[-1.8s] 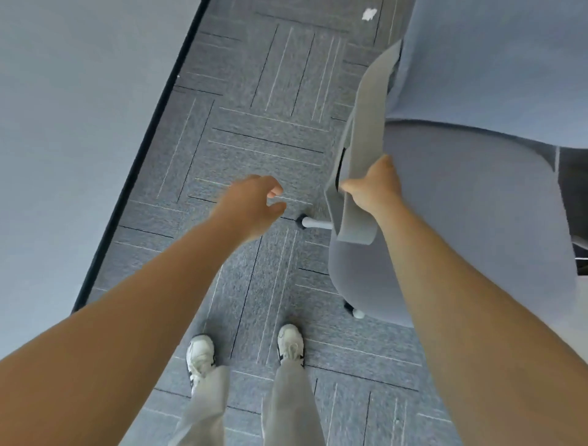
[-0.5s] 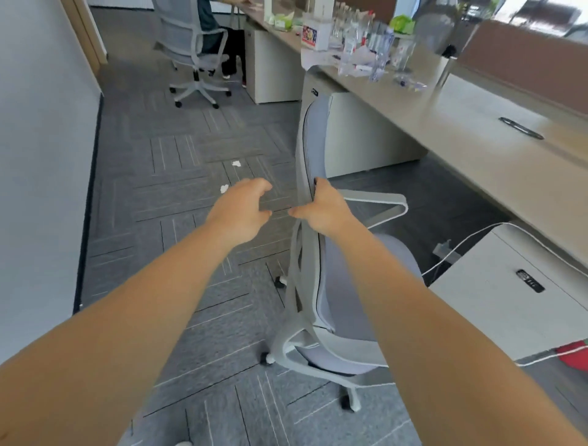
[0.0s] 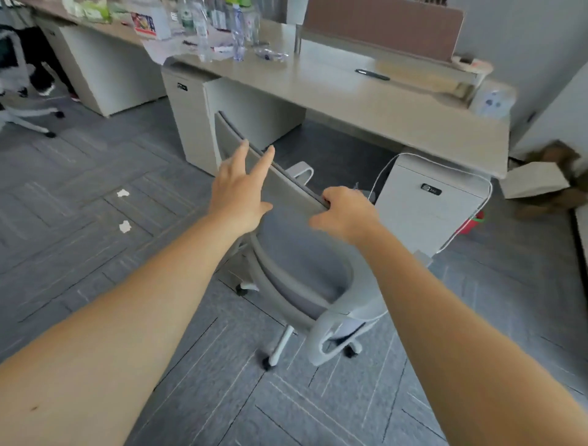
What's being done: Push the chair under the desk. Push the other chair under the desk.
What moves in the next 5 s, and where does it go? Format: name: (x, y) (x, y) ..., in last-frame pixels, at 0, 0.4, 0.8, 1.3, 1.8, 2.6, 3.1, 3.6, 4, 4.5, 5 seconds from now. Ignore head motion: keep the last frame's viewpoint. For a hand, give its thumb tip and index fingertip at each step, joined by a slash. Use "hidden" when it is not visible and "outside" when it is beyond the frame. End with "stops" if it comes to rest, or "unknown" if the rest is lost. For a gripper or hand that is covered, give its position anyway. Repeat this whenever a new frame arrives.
grey office chair: (299, 253) (294, 251) (294, 266) (289, 227) (265, 156) (260, 101) (269, 87) (285, 83) (293, 80) (312, 170) (312, 170)
left hand: (268, 199)/(269, 143) (285, 202)/(277, 163) (292, 217)/(275, 178) (285, 187)/(264, 151) (266, 131)/(250, 107) (262, 84)/(254, 63) (274, 77)/(269, 58) (291, 68)/(287, 51) (295, 57)/(301, 41) (330, 65)/(335, 65) (477, 131)/(477, 134)
right hand: (314, 224)/(328, 220) (311, 209)/(333, 205) (319, 218)/(349, 209) (320, 187)/(342, 172) (291, 132)/(311, 123) (281, 79)/(298, 76) (296, 69)/(312, 65) (312, 65)/(324, 60) (322, 63)/(334, 56) (359, 62)/(368, 64) (515, 147)/(519, 154)

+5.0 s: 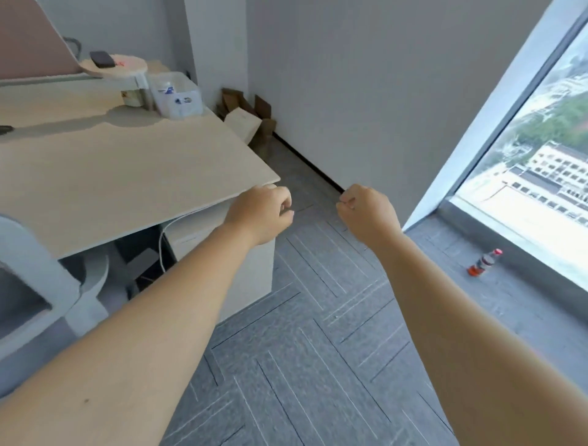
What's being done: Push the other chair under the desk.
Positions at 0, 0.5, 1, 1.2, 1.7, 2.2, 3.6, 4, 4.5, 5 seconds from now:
left hand: (288, 205)/(284, 202) (336, 134)/(331, 132) (300, 96)/(294, 96) (294, 86)/(288, 87) (276, 68)/(270, 69) (239, 34)/(232, 34) (116, 10)/(108, 11) (87, 7)/(80, 9) (56, 28)/(47, 31) (61, 43)/(47, 43)
right hand: (344, 201)/(342, 199) (375, 137)/(375, 138) (334, 91)/(333, 95) (321, 81)/(319, 83) (296, 62)/(293, 65) (256, 31)/(253, 33) (129, 6)/(125, 7) (95, 3)/(91, 5) (58, 18)/(53, 21) (52, 27)/(48, 31)

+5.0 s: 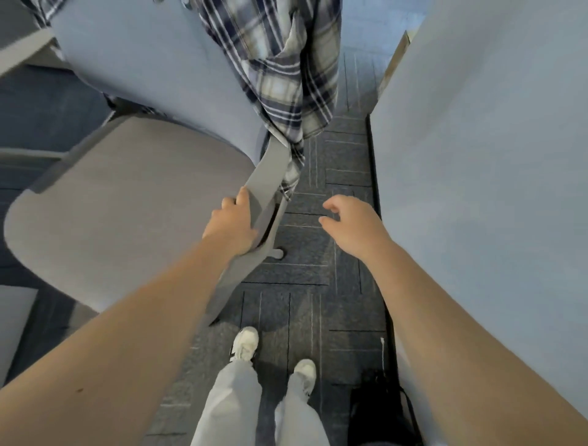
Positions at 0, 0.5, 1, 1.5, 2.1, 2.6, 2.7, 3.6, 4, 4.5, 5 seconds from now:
office chair draped with plaid shirt: (175, 147) (202, 158) (215, 174) (215, 182) (198, 169) (180, 143) (174, 142) outside outside outside outside
left hand: (253, 227)/(242, 186) (225, 186)/(205, 173) outside (203, 37)/outside unknown
right hand: (321, 214)/(323, 199) (379, 173)/(373, 158) (409, 27)/(395, 1) outside outside outside outside outside outside outside outside

